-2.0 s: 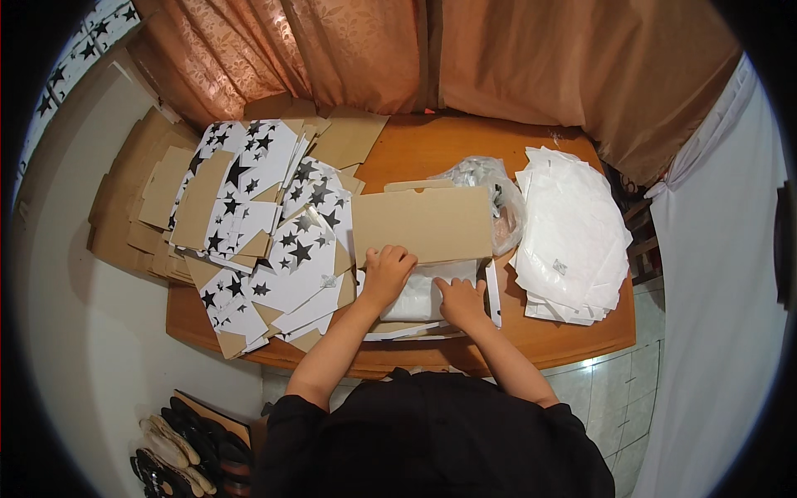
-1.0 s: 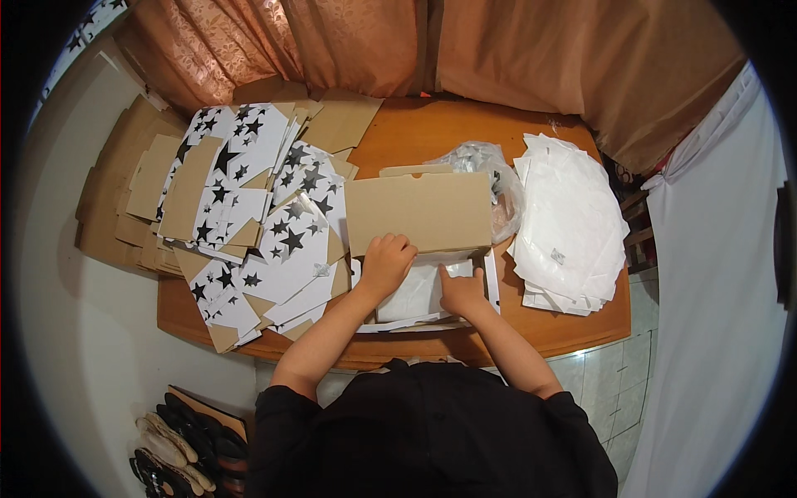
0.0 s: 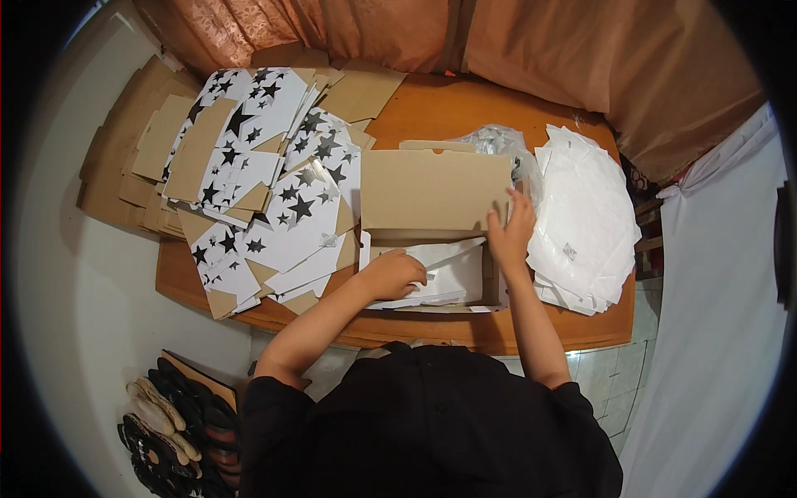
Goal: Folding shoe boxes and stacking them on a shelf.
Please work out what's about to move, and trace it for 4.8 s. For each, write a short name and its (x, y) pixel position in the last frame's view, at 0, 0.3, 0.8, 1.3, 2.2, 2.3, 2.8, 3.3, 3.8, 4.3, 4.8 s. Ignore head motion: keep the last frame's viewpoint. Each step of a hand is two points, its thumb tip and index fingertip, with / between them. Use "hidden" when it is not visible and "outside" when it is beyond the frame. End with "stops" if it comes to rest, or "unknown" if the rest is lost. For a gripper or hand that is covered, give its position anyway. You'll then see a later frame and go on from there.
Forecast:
star-patterned shoe box: (433, 232) (436, 229) (438, 230) (434, 271) (431, 261) (430, 259) (434, 252) (435, 246) stops
left hand: (411, 290)/(420, 285) (421, 271)/(433, 253) (401, 271)/(396, 250) (402, 311)/(359, 311) (409, 301)/(370, 279) (407, 299)/(379, 277) (398, 289)/(379, 247) (401, 288)/(386, 258) stops
right hand: (495, 212)/(509, 190) (503, 198)/(521, 174) (501, 205)/(508, 185) (483, 294)/(516, 260) (462, 302)/(482, 271) (463, 300)/(476, 275) (467, 293)/(483, 269) (471, 289)/(472, 273) (445, 295)/(441, 285) stops

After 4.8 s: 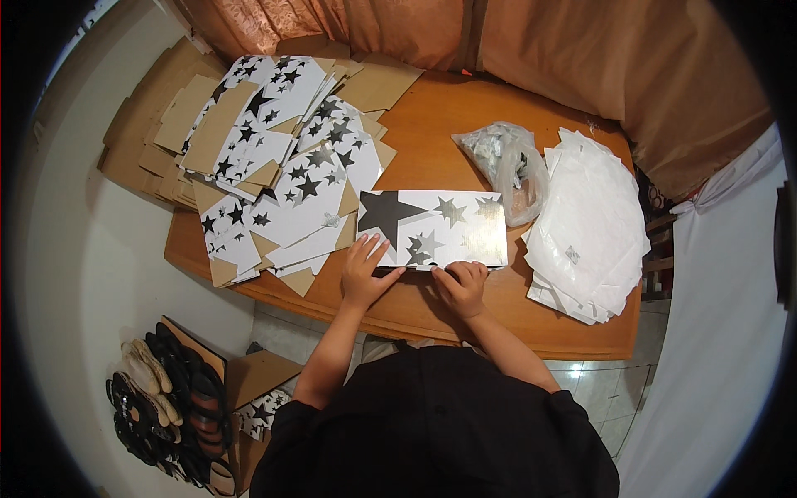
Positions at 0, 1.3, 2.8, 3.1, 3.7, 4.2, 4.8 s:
star-patterned shoe box: (432, 230) (432, 228) (414, 264) (388, 284) (193, 443) hidden hidden
left hand: (400, 268)/(388, 244) (422, 273)/(429, 236) (427, 325)/(399, 306) (370, 347)/(349, 315) outside/(213, 473) unknown
right hand: (437, 280)/(436, 269) (442, 271)/(445, 266) (477, 275)/(476, 257) (441, 348)/(454, 287) (302, 472)/(267, 450) unknown

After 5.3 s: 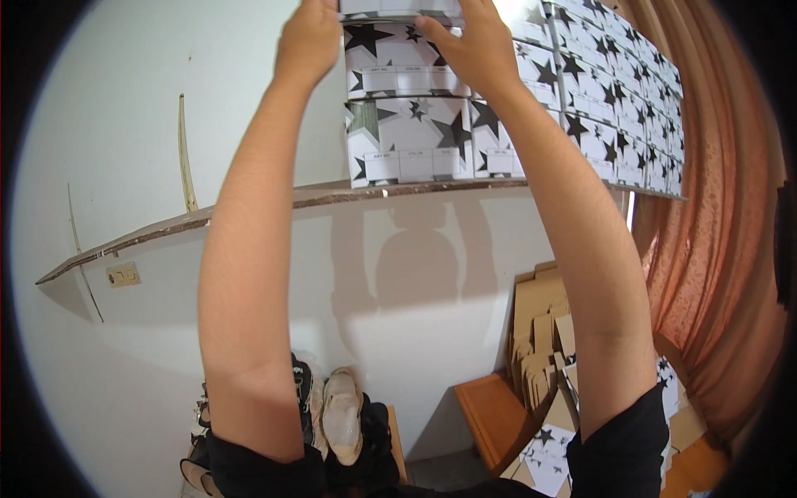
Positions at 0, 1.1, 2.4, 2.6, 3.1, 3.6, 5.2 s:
star-patterned shoe box: (592, 386) (592, 386) (624, 381) (629, 376) (652, 420) outside outside
left hand: outside (210, 260)/(284, 136) (587, 450)/(604, 425) (600, 429)/(614, 419) (620, 380)/(617, 373) (648, 463)/(651, 452) outside
right hand: (422, 13)/outside (636, 286)/(641, 273) (603, 451)/(613, 442) (610, 441)/(620, 432) (669, 497)/(685, 495) unknown

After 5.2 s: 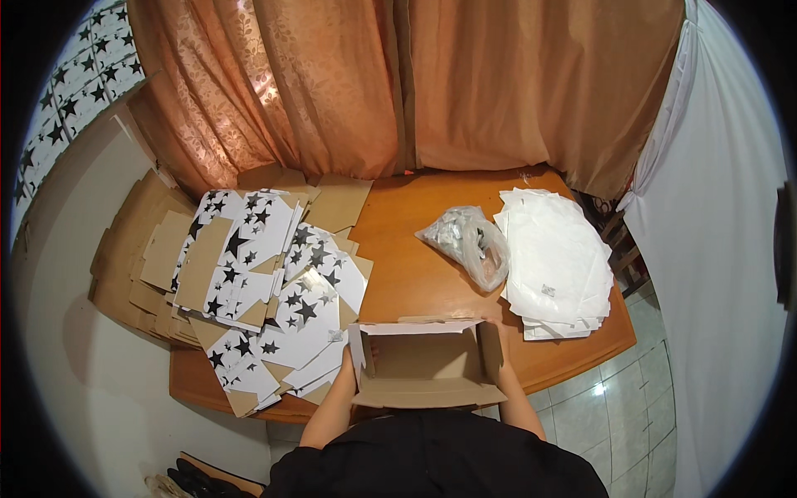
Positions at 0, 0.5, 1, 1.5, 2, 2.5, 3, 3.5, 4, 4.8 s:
star-patterned shoe box: (426, 364) (431, 353) (429, 337) (425, 331) stops
left hand: (358, 334)/(371, 339) (343, 312)/(356, 302) (374, 324)/(377, 305) (331, 318)/(328, 304) (379, 344)/(356, 302) (375, 334)/(368, 309) (397, 344)/(394, 321) (402, 344)/(401, 329) (408, 344)/(400, 314) (407, 328)/(399, 310)
right hand: (487, 319)/(479, 323) (503, 302)/(484, 301) (491, 303)/(488, 308) (505, 322)/(505, 296) (520, 317)/(522, 293) (478, 324)/(480, 304) (472, 315)/(473, 292) (477, 319)/(488, 287) (469, 323)/(487, 286) (464, 324)/(477, 297)

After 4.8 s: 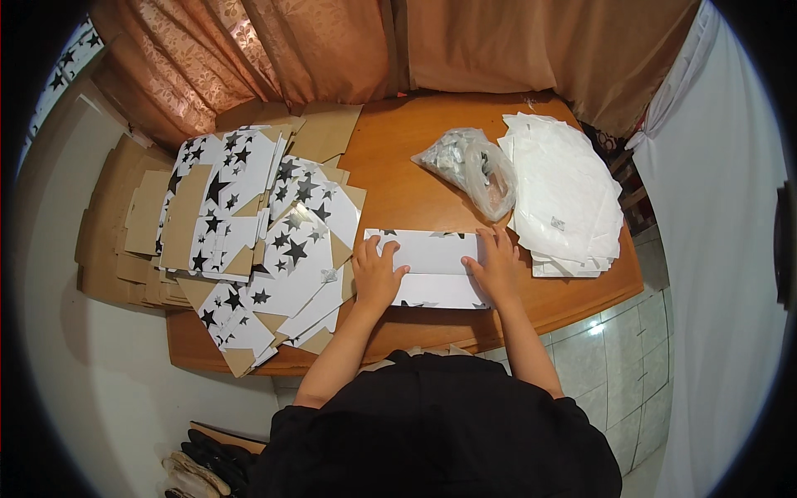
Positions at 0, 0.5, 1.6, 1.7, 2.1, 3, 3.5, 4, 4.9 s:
star-patterned shoe box: (430, 268) (434, 272) (438, 254) (435, 255) (435, 252) (424, 250) (420, 244) stops
white tissue paper sheet: (563, 189) (563, 189) (563, 189) (563, 189) (563, 189) (563, 189) (563, 189) (568, 191) (590, 196)
left hand: (406, 267)/(397, 247) (361, 250)/(362, 247) (374, 290)/(364, 254) (370, 293)/(362, 252) (379, 314)/(373, 294) (426, 310)/(415, 276) (426, 308)/(425, 272) (435, 275)/(438, 266) (553, 194)/(555, 161)
right hand: (468, 261)/(483, 231) (521, 248)/(502, 252) (502, 281)/(507, 255) (497, 288)/(503, 257) (493, 306)/(497, 292) (439, 306)/(441, 268) (433, 305)/(430, 271) (543, 235)/(544, 221) (601, 193)/(599, 187)

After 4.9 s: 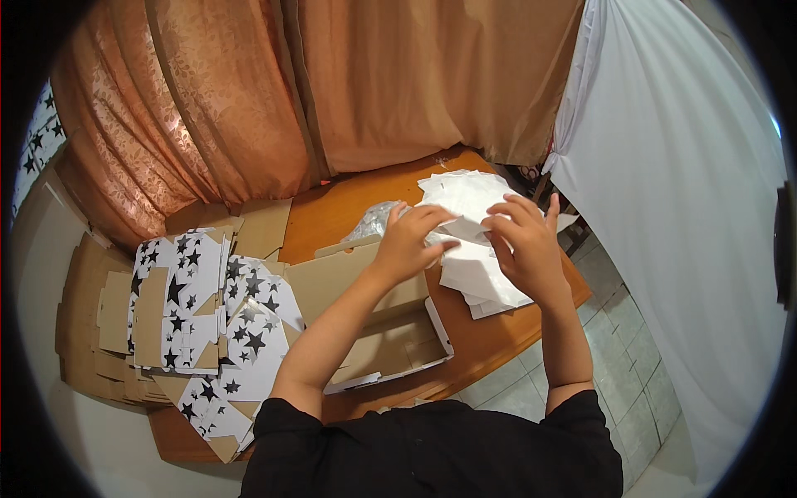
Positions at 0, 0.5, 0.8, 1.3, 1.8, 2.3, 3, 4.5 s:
white tissue paper sheet: (488, 237) (393, 228) (361, 305) (383, 334) (385, 340) (393, 350) (382, 342) (378, 351)
left hand: (456, 246)/(450, 217) (320, 256)/(319, 243) (296, 269)/(293, 271) (361, 322)/(357, 297) (388, 363)/(402, 347) (388, 357)/(399, 352) (372, 384)/(373, 372) (353, 334)/(354, 330)
right hand: (494, 232)/(490, 227) (448, 290)/(456, 249) (418, 295)/(416, 293) (424, 327)/(433, 322) (425, 374)/(431, 350) (425, 381)/(424, 377) (471, 322)/(473, 310) (401, 331)/(394, 326)

